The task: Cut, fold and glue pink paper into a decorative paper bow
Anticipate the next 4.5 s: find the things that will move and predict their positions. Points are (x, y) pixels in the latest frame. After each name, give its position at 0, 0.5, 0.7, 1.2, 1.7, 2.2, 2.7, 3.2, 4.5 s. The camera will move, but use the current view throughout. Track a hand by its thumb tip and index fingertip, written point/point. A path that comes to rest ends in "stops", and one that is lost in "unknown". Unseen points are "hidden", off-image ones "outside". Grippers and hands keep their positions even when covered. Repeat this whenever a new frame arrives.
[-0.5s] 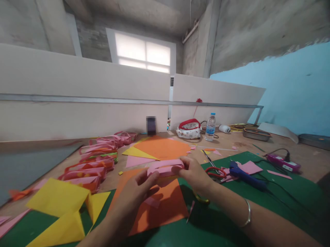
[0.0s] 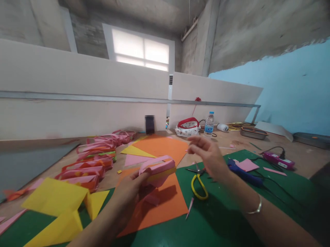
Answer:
pink and yellow folded paper craft: (158, 169) (162, 172) (161, 172) (158, 172) (158, 169) (159, 171) (159, 179) (163, 173) (155, 175)
scissors with yellow and red handles: (200, 179) (200, 179) (200, 179) (205, 179) (201, 154) (179, 162) (175, 175) (185, 165) (182, 174)
left hand: (155, 169)/(157, 167) (154, 166)/(156, 168) (154, 168)/(156, 168) (152, 166)/(152, 168) (150, 168)/(154, 167) (149, 168)/(150, 168) (152, 171)/(154, 171) (152, 166)/(156, 175) (157, 173)/(159, 171)
right hand: (192, 148)/(188, 141) (276, 153)/(279, 147) (216, 175)/(213, 167) (209, 176)/(202, 174) (200, 149)/(196, 143) (178, 165)/(172, 155) (178, 171)/(169, 168) (184, 166)/(178, 156) (184, 181)/(170, 169)

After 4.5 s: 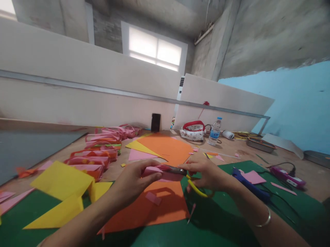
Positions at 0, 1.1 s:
right hand: (188, 183)/(176, 169) (182, 197)/(177, 180)

